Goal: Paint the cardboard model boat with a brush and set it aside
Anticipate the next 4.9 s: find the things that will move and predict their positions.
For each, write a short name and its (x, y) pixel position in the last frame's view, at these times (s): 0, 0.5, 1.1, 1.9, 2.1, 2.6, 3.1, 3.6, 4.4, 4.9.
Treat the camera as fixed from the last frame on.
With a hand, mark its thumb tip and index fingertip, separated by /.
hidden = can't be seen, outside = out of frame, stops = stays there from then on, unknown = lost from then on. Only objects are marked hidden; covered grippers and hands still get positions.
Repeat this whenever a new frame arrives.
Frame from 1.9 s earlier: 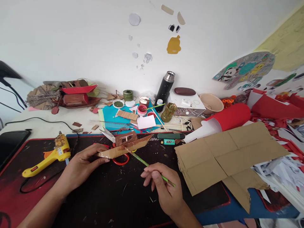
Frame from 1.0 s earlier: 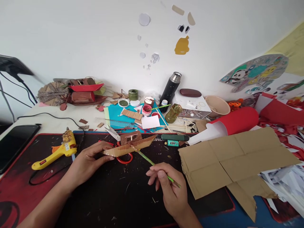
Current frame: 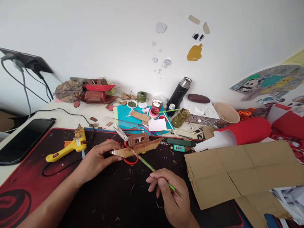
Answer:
green-handled paintbrush: (156, 172) (145, 175) (145, 175) (140, 177) (139, 176) (138, 175) (138, 173) (146, 171) (137, 172) (152, 170)
right hand: (160, 178)/(149, 177) (148, 182)/(136, 183) (149, 181)/(136, 183) (142, 186)/(130, 187) (141, 186)/(128, 186) (140, 184)/(127, 186) (139, 180)/(127, 183) (151, 179)/(139, 182) (138, 179)/(126, 183) (156, 177)/(145, 179)

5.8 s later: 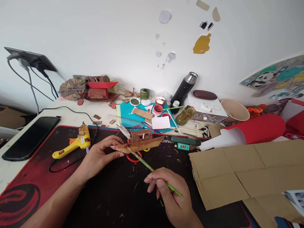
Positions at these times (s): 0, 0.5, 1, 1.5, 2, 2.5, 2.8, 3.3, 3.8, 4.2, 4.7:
brown cardboard model boat: (140, 142) (139, 142) (139, 142) (139, 141) (138, 141) (137, 140) (137, 140) (137, 140) (136, 139) stops
green-handled paintbrush: (154, 171) (157, 172) (147, 172) (162, 171) (174, 169) (187, 164) (181, 164) (180, 163) (176, 167) (183, 164) (184, 164)
left hand: (127, 152)/(123, 150) (126, 152)/(123, 149) (126, 152)/(121, 149) (125, 151)/(121, 147) (126, 150)/(120, 147) (124, 149)/(120, 144) (124, 149)/(120, 144) (124, 149)/(119, 143) (124, 148)/(119, 142) stops
right hand: (157, 179)/(146, 181) (161, 180)/(150, 181) (150, 180)/(137, 181) (166, 177)/(155, 178) (179, 174)/(169, 173) (193, 169)/(183, 167) (187, 169)/(176, 167) (186, 168)/(175, 166) (180, 173)/(171, 171) (189, 170)/(180, 168) (191, 170)/(181, 168)

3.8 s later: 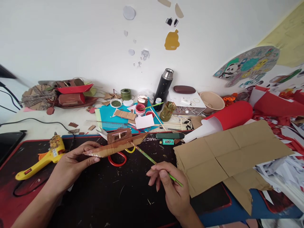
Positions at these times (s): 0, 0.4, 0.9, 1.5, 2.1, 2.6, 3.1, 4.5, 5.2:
green-handled paintbrush: (157, 164) (164, 160) (164, 159) (171, 155) (171, 153) (147, 169) (150, 166) (115, 181) (128, 174)
right hand: (161, 169)/(152, 169) (169, 164)/(161, 164) (170, 164)/(162, 164) (178, 158)/(168, 158) (178, 155)/(169, 156) (151, 176)/(140, 177) (155, 170)/(145, 171) (117, 194)/(102, 195) (131, 183)/(118, 185)

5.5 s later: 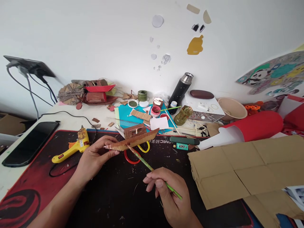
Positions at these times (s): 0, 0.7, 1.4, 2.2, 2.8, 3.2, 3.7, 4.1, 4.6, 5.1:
green-handled paintbrush: (154, 171) (166, 167) (172, 162) (184, 156) (183, 154) (184, 156) (153, 174) (134, 179) (138, 179) (136, 176)
right hand: (157, 178)/(146, 179) (169, 173)/(159, 171) (176, 167)/(166, 166) (190, 159)/(179, 158) (190, 158)/(181, 156) (190, 158)/(180, 157) (158, 186)/(144, 183) (136, 195)/(122, 192) (141, 190)/(126, 189) (138, 187)/(123, 186)

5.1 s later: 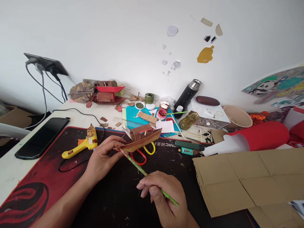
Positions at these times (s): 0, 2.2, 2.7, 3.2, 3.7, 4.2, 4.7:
brown cardboard model boat: (141, 137) (155, 152) (151, 147) (147, 142) (143, 138) (147, 139) (147, 139)
green-handled paintbrush: (148, 176) (175, 180) (182, 177) (188, 174) (177, 174) (178, 172) (176, 171)
left hand: (128, 149)/(125, 150) (116, 171)/(134, 169) unknown
right hand: (150, 187)/(136, 185) (195, 169)/(186, 180) (185, 171)/(177, 174) (184, 168)/(176, 179) (201, 170)/(190, 181) (194, 173)/(177, 177) (188, 173)/(173, 177)

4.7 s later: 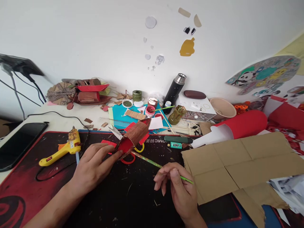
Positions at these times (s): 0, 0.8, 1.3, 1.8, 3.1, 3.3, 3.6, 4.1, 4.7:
brown cardboard model boat: (133, 137) (132, 135) (131, 135) (131, 138) (131, 141) stops
green-handled paintbrush: (161, 167) (157, 169) (157, 167) (160, 163) (170, 159) (172, 158) (171, 159) (169, 160) (171, 157)
left hand: (112, 153)/(121, 153) (113, 153)/(120, 151) (112, 151)/(119, 151) (112, 149)/(119, 151) (111, 150)/(116, 154) stops
right hand: (172, 167)/(159, 172) (166, 169)/(154, 176) (167, 167)/(156, 173) (171, 165)/(160, 169) (180, 158)/(169, 163) (183, 158)/(172, 163) (181, 160)/(170, 164) (178, 160)/(166, 164) (181, 157)/(171, 161)

